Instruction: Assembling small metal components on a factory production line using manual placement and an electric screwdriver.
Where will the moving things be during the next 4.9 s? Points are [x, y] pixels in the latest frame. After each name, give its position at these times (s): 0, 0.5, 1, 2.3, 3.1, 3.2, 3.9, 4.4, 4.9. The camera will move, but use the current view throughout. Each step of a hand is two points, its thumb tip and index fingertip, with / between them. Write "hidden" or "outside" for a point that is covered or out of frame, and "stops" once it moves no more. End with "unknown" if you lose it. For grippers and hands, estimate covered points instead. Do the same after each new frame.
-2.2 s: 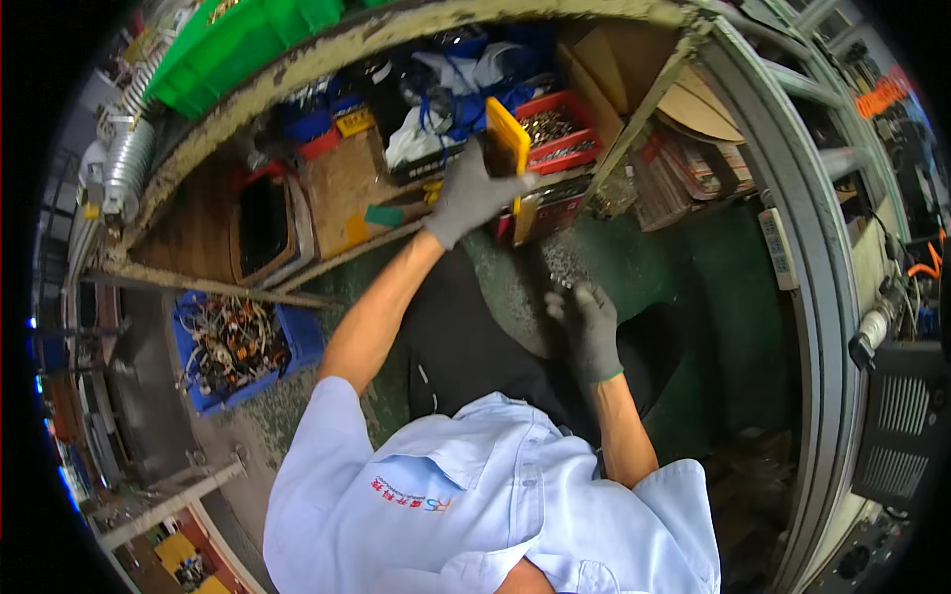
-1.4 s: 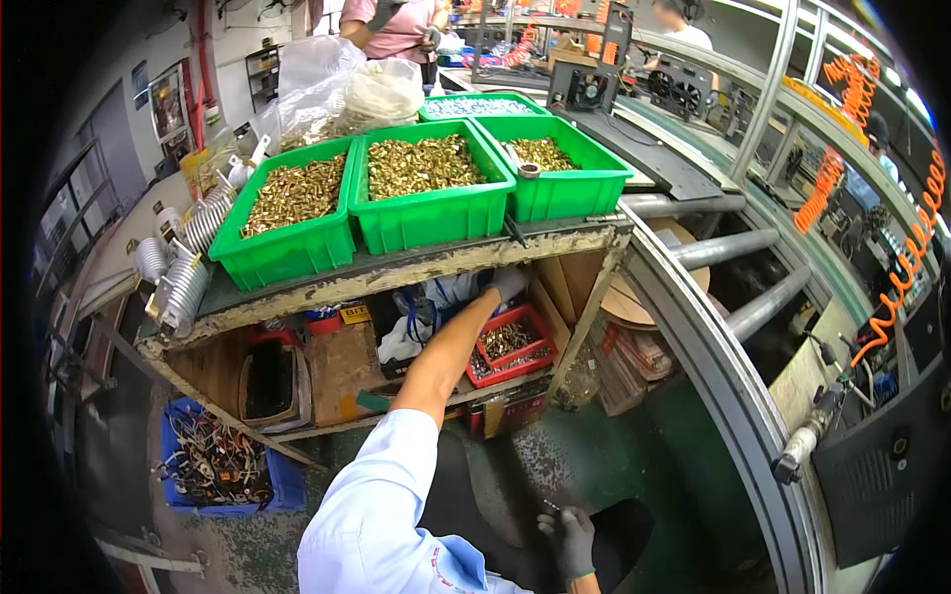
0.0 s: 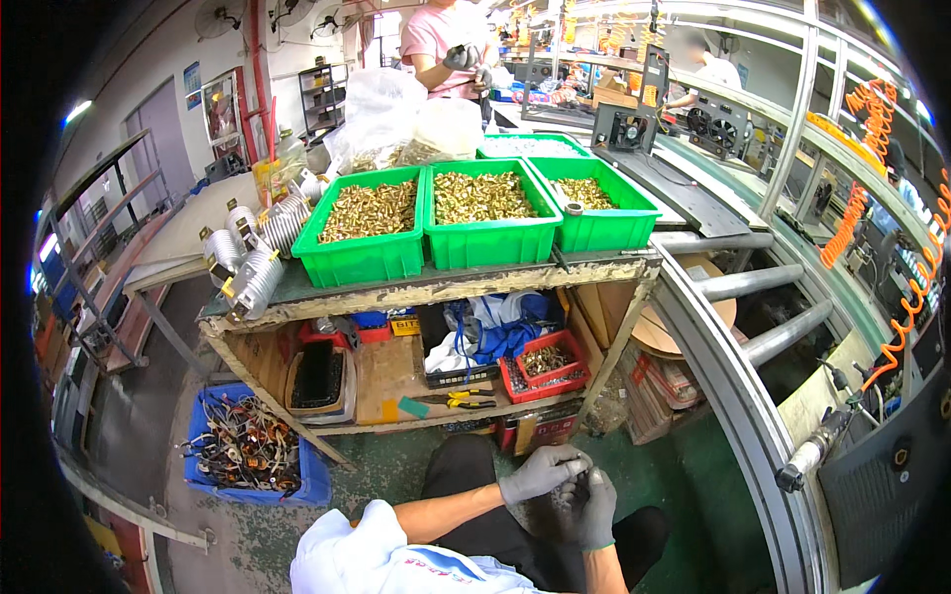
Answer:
thin metal screwdriver bit: [578, 469] [569, 487] [562, 494] hidden [821, 494] [821, 493] [804, 506] [827, 498] [819, 489]
left hand: [583, 465]/[587, 466] [564, 480]/[561, 486] [553, 490]/[549, 497] [548, 487]/[556, 492] [564, 476]/[569, 484] [570, 474]/[576, 481] [676, 499]/[681, 512] [662, 504]/[667, 513] [646, 503]/[651, 511]
right hand: [597, 470]/[582, 468] [585, 491]/[573, 490] [576, 494]/[565, 494] [570, 498]/[560, 499] [823, 505]/[833, 492] [818, 507]/[830, 493] [798, 513]/[804, 508] [829, 513]/[841, 495] [817, 500]/[826, 489]

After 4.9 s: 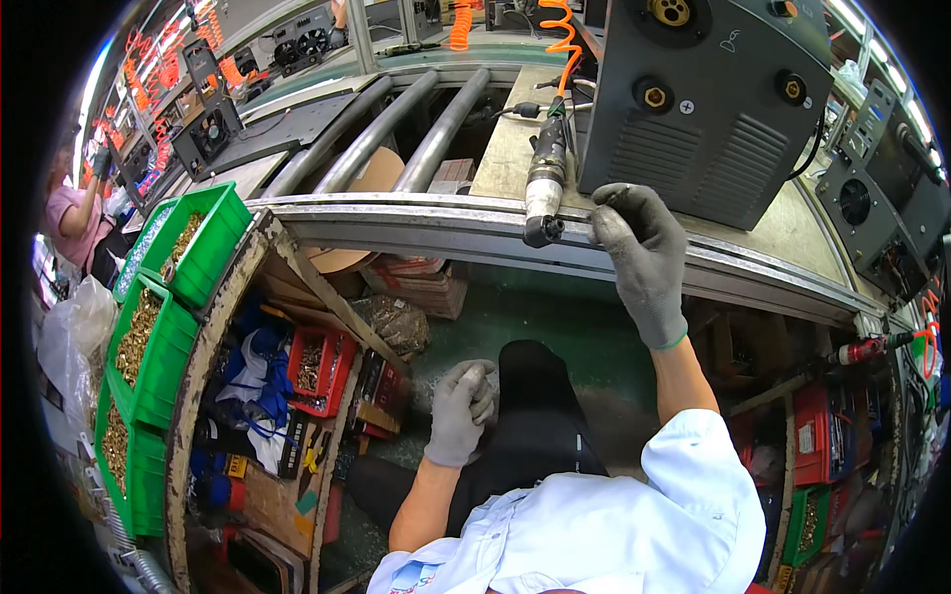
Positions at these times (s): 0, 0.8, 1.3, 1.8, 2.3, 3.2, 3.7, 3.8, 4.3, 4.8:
pneumatic angle screwdriver with orange coiled hose: [548, 169] [548, 169] [548, 169] [546, 169] [543, 169] [374, 175] [387, 318] [411, 278] [423, 277] [433, 263]
thin metal screwdriver bit: [593, 206] [564, 218] [560, 217] [558, 223] [452, 220] [309, 226] [337, 293] [369, 246] [359, 257] [379, 232]
left hand: [477, 371]/[491, 369] [480, 372]/[495, 371] [487, 359]/[495, 355] [542, 254]/[525, 206] [543, 241]/[523, 202] [318, 245]/[344, 263] [368, 348]/[399, 343] [383, 313]/[413, 307] [383, 319]/[416, 320] [399, 306]/[431, 299]
right hand: [602, 216]/[601, 199] [573, 222]/[569, 214] [573, 210]/[590, 217] [573, 214]/[590, 220] [558, 201]/[580, 219] [430, 162]/[390, 148] [447, 324]/[422, 271] [446, 308]/[439, 255] [437, 304]/[439, 250] [454, 263]/[464, 224]

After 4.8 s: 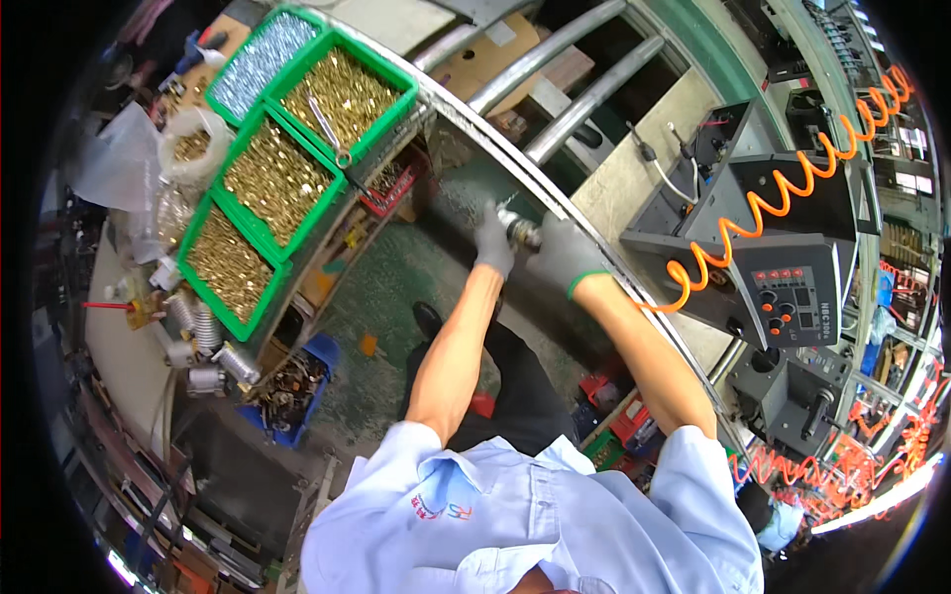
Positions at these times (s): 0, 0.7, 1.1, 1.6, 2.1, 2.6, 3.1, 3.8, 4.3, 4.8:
pneumatic angle screwdriver with orange coiled hose: [529, 236] [800, 374] [857, 393] [907, 340] [894, 334] [890, 337] [893, 337] [898, 348] [892, 342] [831, 291]
thin metal screwdriver bit: [511, 198] hidden hidden [882, 263] [870, 287] [867, 308] [872, 305] [879, 318] [872, 313] hidden
small brass screws: hidden hidden hidden hidden [834, 287] [852, 277] [851, 275] [852, 281] hidden hidden
left hand: [487, 204]/[507, 211] [599, 263]/[606, 281] [789, 283]/[779, 319] [873, 283]/[849, 308] [843, 279]/[837, 276] [859, 268]/[849, 275] [851, 288]/[850, 264] [862, 275]/[846, 277] [858, 291]/[841, 281] [834, 229]/[824, 219]
right hand: [540, 257]/[556, 231] [753, 430]/[796, 424] [850, 391]/[860, 349] [900, 334]/[900, 312] [897, 327]/[901, 310] [882, 322]/[884, 301] [885, 323]/[887, 302] [892, 332]/[897, 310] [885, 326]/[888, 305] [805, 289]/[800, 274]

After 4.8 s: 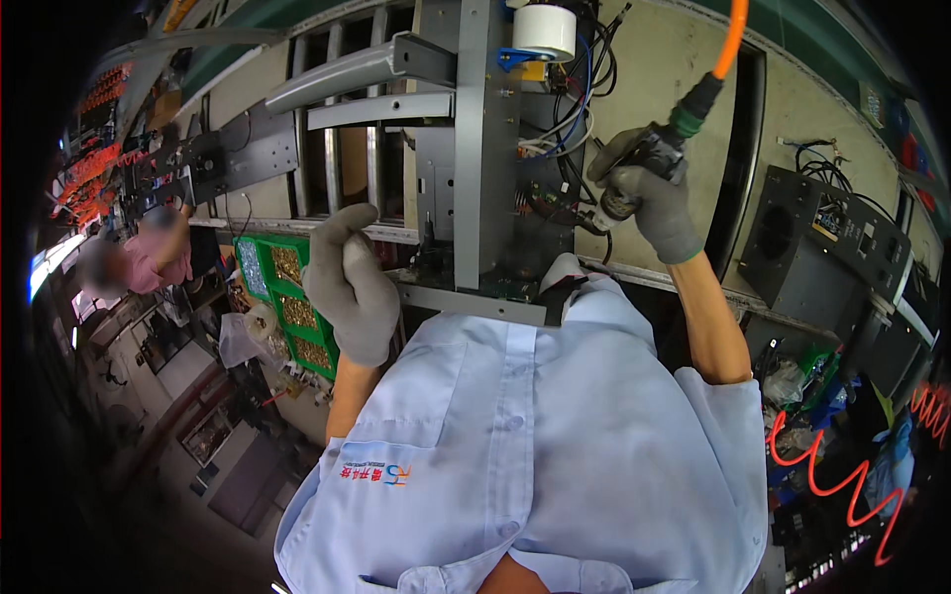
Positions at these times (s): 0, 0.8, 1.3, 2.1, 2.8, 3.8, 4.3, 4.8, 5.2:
pneumatic angle screwdriver with orange coiled hose: [636, 178] [572, 215] [563, 219] stops
left hand: [345, 242]/[359, 214] [347, 249]/[362, 226] [347, 251]/[359, 227] [410, 246]/[424, 230] [368, 224]/[374, 222] [246, 146]/[302, 105] [247, 139]/[308, 101] [251, 135]/[315, 97] [248, 135]/[316, 97]
right hand: [625, 181]/[614, 155] [557, 239]/[542, 221] [543, 237]/[532, 210] [537, 236]/[531, 216] [547, 232]/[530, 210] [545, 231]/[538, 218] [542, 230]/[534, 220] [541, 236]/[531, 217] [538, 231]/[529, 214]

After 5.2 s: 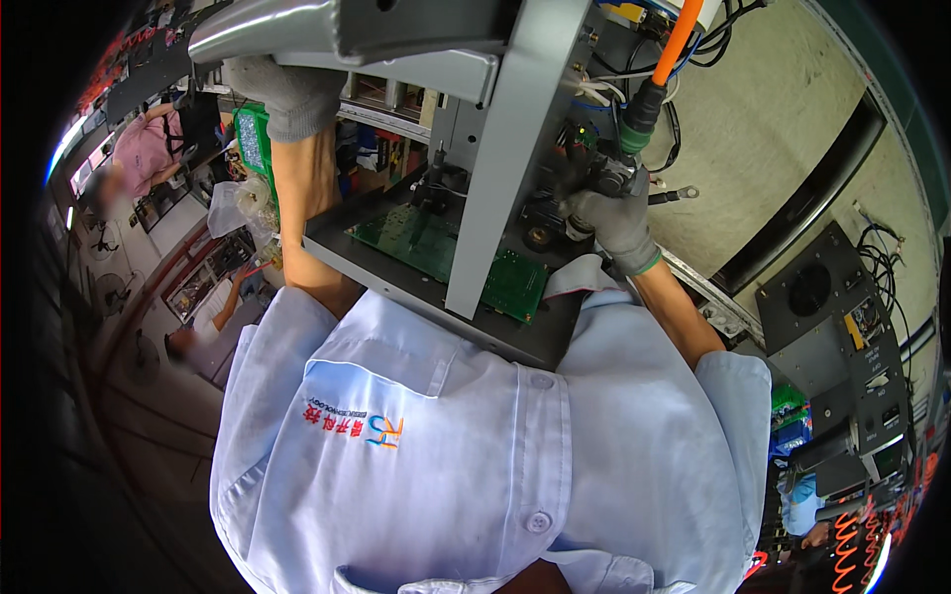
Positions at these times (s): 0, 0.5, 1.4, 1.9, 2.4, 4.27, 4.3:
pneumatic angle screwdriver with orange coiled hose: [600, 189] [597, 187] hidden hidden hidden [344, 91] [353, 85]
left hand: [212, 48]/outside [211, 48]/outside [311, 95]/[336, 89] [289, 256]/[302, 227] [449, 376]/[474, 353] [404, 129]/[432, 122] [412, 128]/[439, 121]
right hand: [571, 196]/[567, 173] [573, 196]/[565, 170] [737, 239]/[751, 205] [849, 509]/[861, 482] [624, 528]/[623, 486] [316, 83]/[338, 72] [325, 77]/[346, 68]

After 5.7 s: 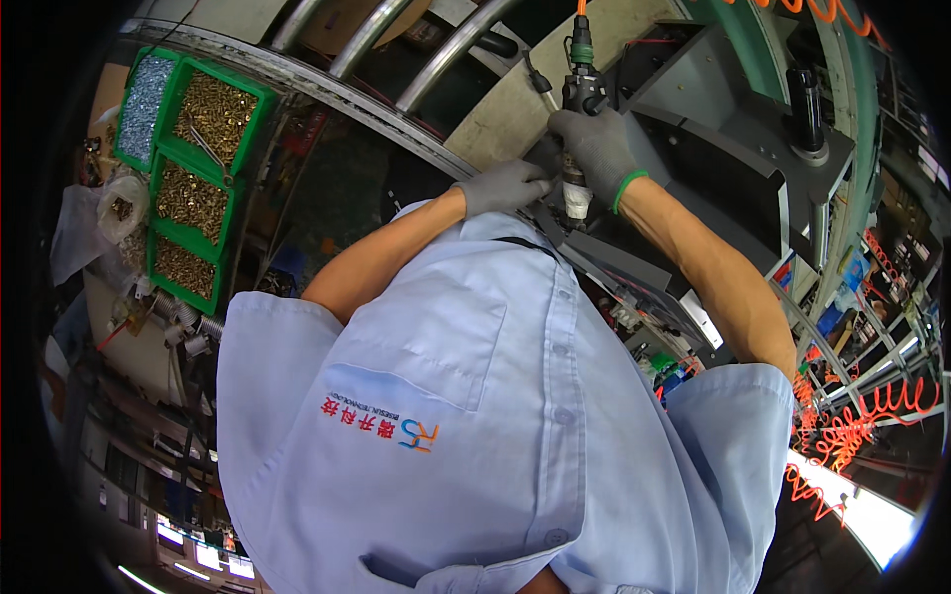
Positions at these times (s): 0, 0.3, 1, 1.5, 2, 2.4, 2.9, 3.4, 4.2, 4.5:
pneumatic angle screwdriver with orange coiled hose: [576, 148] [581, 151] [584, 159] [583, 161] [588, 136] [638, 130] [653, 137] [657, 140] [665, 185] [641, 203]
left hand: [548, 189]/[548, 184] [556, 185]/[546, 188] [554, 191]/[542, 193] [555, 190]/[537, 197] [533, 172]/[536, 174] [546, 153]/[563, 159] [551, 155]/[561, 170] [570, 144]/[569, 171] [587, 162]/[578, 159] [579, 161]/[566, 156]
right hand: [557, 122]/[560, 129] [561, 125]/[566, 131] [568, 134]/[568, 139] [567, 136]/[571, 142] [566, 111]/[568, 118] [615, 97]/[612, 97] [630, 106]/[628, 110] [636, 107]/[633, 112] [641, 178]/[644, 168] [616, 196]/[619, 189]

